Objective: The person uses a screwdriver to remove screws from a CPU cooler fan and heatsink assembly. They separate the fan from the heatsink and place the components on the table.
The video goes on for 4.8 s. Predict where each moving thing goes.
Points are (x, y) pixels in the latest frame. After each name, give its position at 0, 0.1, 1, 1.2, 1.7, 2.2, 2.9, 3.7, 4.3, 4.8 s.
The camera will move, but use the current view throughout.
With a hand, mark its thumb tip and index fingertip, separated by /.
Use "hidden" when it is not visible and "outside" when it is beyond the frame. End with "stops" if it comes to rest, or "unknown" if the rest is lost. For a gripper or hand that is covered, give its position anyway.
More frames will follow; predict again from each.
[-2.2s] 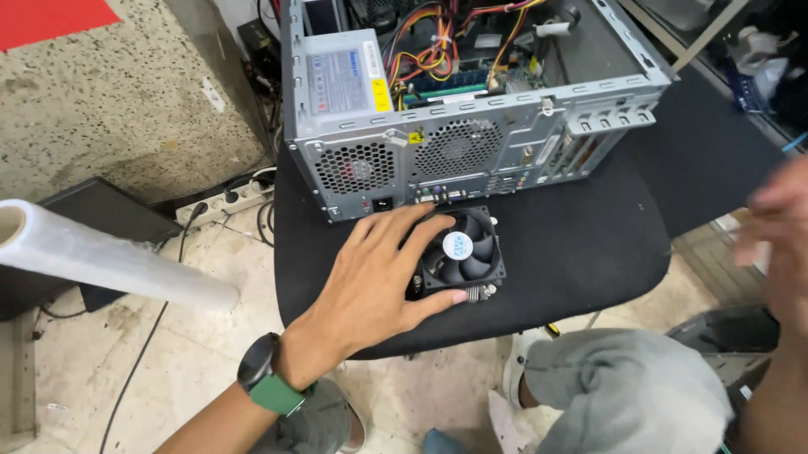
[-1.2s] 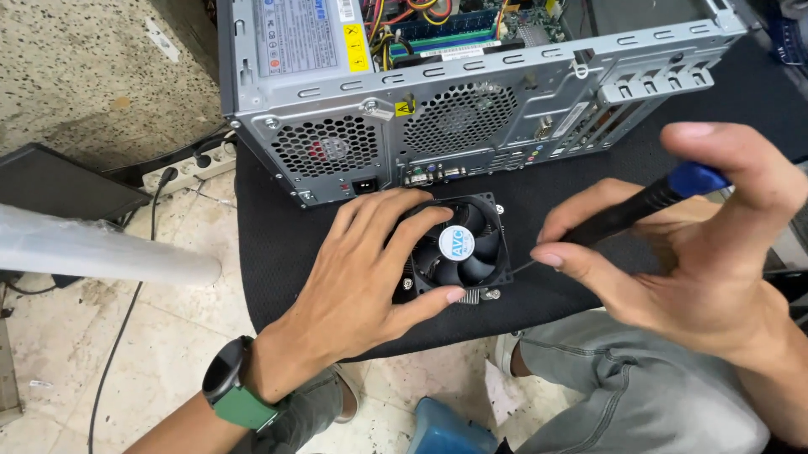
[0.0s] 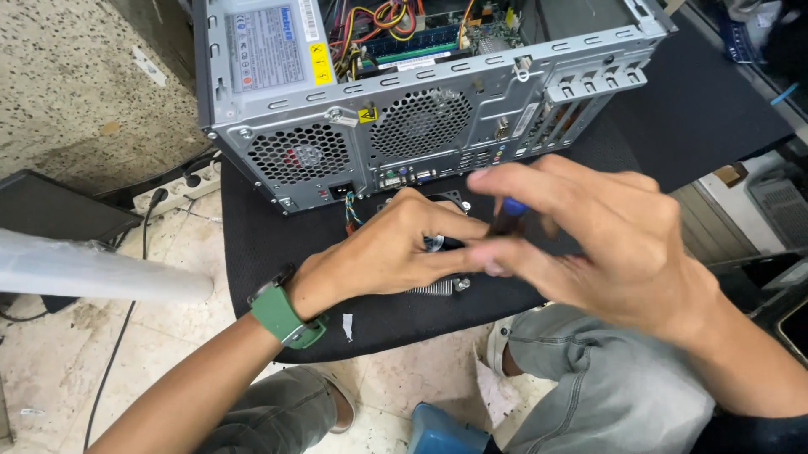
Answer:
black CPU cooler fan with heatsink: (433, 243) (433, 243) (425, 245) (425, 244) (422, 248) (457, 237) (424, 251) (421, 242) (401, 241) (397, 240)
black screwdriver with blue cap: (505, 224) (509, 226) (511, 227) (530, 238) (499, 255) (551, 231) (492, 275) (487, 260) (619, 152) (467, 202)
black padded swivel seat: (436, 250) (436, 250) (436, 250) (436, 250) (436, 250) (436, 250) (436, 250) (436, 250) (436, 250) (426, 231)
open grey computer case: (423, 61) (423, 61) (423, 61) (423, 61) (423, 61) (423, 61) (423, 61) (423, 61) (423, 61) (421, 30)
left hand: (494, 266)/(504, 266) (495, 270)/(511, 263) (495, 267)/(517, 258) (500, 276)/(517, 258) (502, 279)/(495, 264) (497, 306)/(479, 174) (444, 303)/(457, 191) (442, 300)/(455, 186) (437, 284)/(401, 158) (236, 199)/(243, 195)
right hand: (469, 256)/(483, 174) (468, 234)/(492, 177) (482, 233)/(544, 190) (496, 263)/(589, 237) (512, 255)/(571, 240) (554, 231)/(583, 262) (535, 254)/(583, 266) (482, 314)/(534, 256) (626, 171)/(641, 166) (442, 299)/(429, 181)

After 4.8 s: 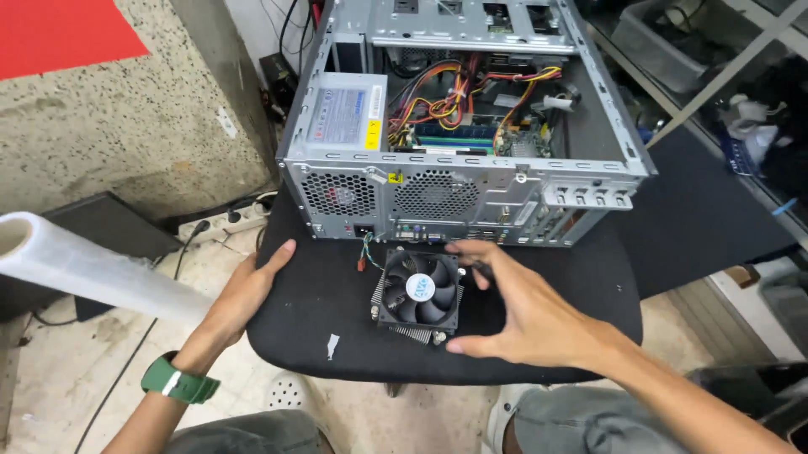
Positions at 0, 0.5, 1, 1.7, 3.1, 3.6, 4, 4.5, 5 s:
black CPU cooler fan with heatsink: (419, 291) (462, 294) (478, 297) (466, 303) (458, 303) stops
black screwdriver with blue cap: (481, 267) (491, 252) (517, 247) (527, 257) (521, 251) (504, 260) (563, 260) (576, 280) (551, 278)
black padded swivel seat: (442, 290) (456, 290) (458, 277) stops
open grey computer case: (457, 129) (432, 128) (425, 131) stops
left hand: (291, 240)/(293, 238) (316, 300)/(287, 350) (462, 360)/(426, 314) (460, 370)/(396, 289) (469, 366)/(441, 280) (466, 363)/(442, 285) (475, 372)/(443, 276) (472, 357)/(446, 277) (469, 355)/(444, 279)
right hand: (451, 348)/(451, 246) (475, 337)/(470, 257) (486, 338)/(483, 253) (474, 346)/(510, 270) (482, 295)/(514, 281) (521, 270)/(498, 252) (605, 262)/(597, 265) (596, 269)/(601, 276) (568, 262)/(576, 277)

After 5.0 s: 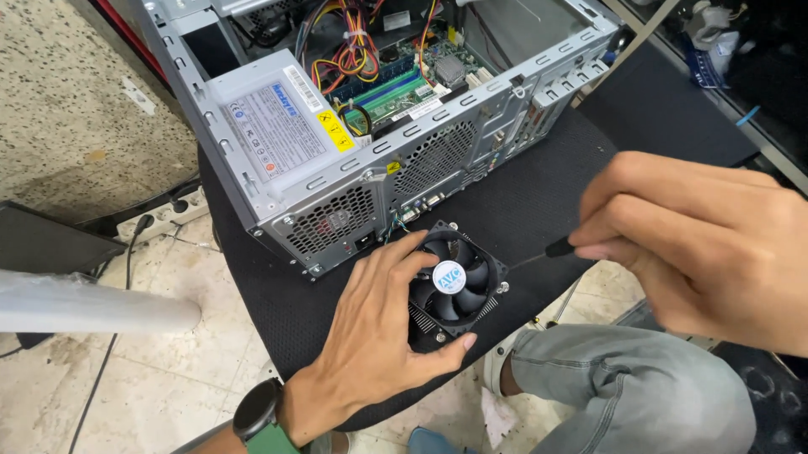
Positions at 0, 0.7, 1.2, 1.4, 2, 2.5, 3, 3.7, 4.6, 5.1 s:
black CPU cooler fan with heatsink: (449, 281) (458, 277) (463, 291) (465, 289) (453, 279) stops
black screwdriver with blue cap: (563, 247) (538, 224) (521, 208) (524, 208) (535, 208) (545, 207) (525, 213) (528, 213) (525, 211) (530, 215)
left hand: (470, 335)/(431, 257) (476, 334)/(439, 254) (534, 247)/(507, 264) (546, 251)/(547, 254) (533, 242)/(537, 247) (530, 249)/(528, 245) (522, 243)/(521, 244) (526, 259)/(512, 256) (511, 242)/(515, 253) (526, 255)/(514, 251)
right hand: (583, 226)/(592, 242) (519, 252)/(563, 237) (502, 215)/(515, 199) (559, 135)/(554, 168) (532, 127)/(549, 205) (511, 203)/(513, 177) (497, 233)/(520, 206) (497, 232)/(558, 234) (491, 226)/(556, 232) (499, 235)/(540, 238)

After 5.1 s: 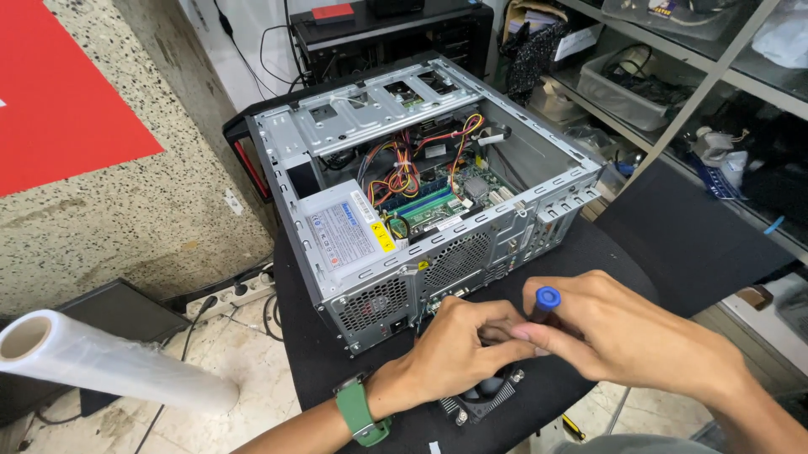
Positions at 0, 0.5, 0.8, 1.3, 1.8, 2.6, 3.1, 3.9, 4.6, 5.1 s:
left hand: (539, 350)/(528, 345) (530, 341)/(518, 343) (526, 340)/(499, 358) (527, 341)/(523, 351) (539, 354)/(533, 337) (539, 353)/(516, 361) (541, 361)/(541, 349) (536, 357)/(521, 340) (533, 355)/(530, 349) (538, 362)/(521, 345)
right hand: (514, 330)/(550, 335) (505, 325)/(541, 296) (505, 327)/(528, 307) (505, 326)/(528, 296) (522, 334)/(519, 321) (531, 331)/(493, 282) (536, 330)/(506, 297) (532, 334)/(502, 289) (537, 335)/(509, 278) (542, 359)/(537, 352)

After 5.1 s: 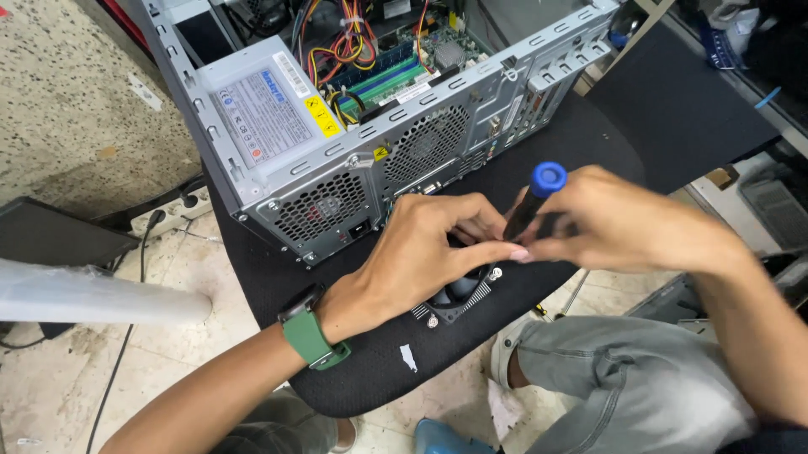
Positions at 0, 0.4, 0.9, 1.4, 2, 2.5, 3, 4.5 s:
black screwdriver with blue cap: (524, 214) (512, 210) (479, 178) (468, 177) (474, 172) (482, 174) (478, 179) (520, 277)
small black screw: hidden hidden (502, 248) (523, 221) (522, 200) (526, 203) stops
left hand: (525, 261)/(505, 242) (519, 255)/(493, 236) (511, 226)/(510, 209) (501, 217)/(508, 192) (505, 221)/(504, 200) (507, 226)/(508, 202) (512, 226)/(517, 205) (465, 320)/(473, 301)
right hand: (525, 254)/(519, 246) (498, 255)/(500, 265) (505, 254)/(509, 253) (523, 229)/(520, 223) (533, 199)/(522, 200) (536, 206)/(515, 187) (550, 167)/(545, 131) (511, 291)/(553, 207)

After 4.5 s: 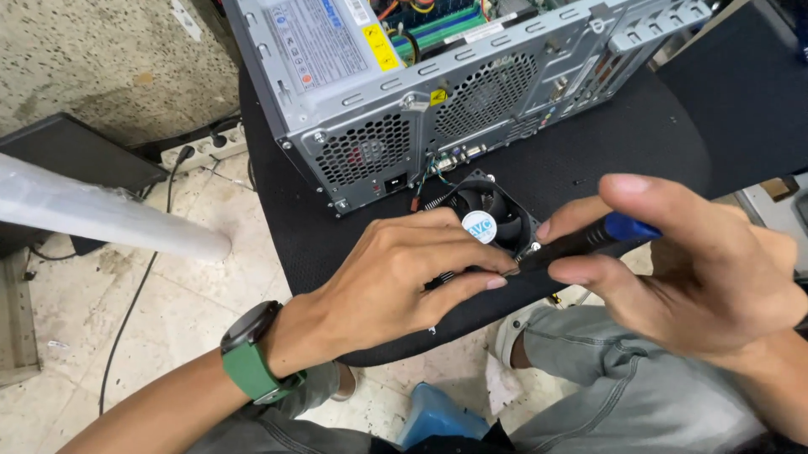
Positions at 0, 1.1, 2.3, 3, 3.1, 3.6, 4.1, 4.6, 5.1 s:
black screwdriver with blue cap: (571, 245) (520, 261) (538, 265) (522, 269) (528, 258) (521, 241) (514, 262) (514, 258) (507, 265)
left hand: (500, 284)/(511, 266) (485, 289)/(499, 270) (495, 292)/(478, 282) (492, 286)/(489, 277) (492, 284)/(498, 274) (479, 284)/(493, 267) (485, 288)/(488, 273) (492, 292)/(487, 274) (496, 294)/(493, 284)
right hand: (555, 260)/(626, 170) (508, 288)/(522, 217) (522, 283)/(480, 236) (483, 311)/(479, 234) (486, 288)/(497, 249) (479, 275)/(487, 232) (480, 291)/(480, 252) (487, 281)/(504, 253) (520, 269)/(516, 244)

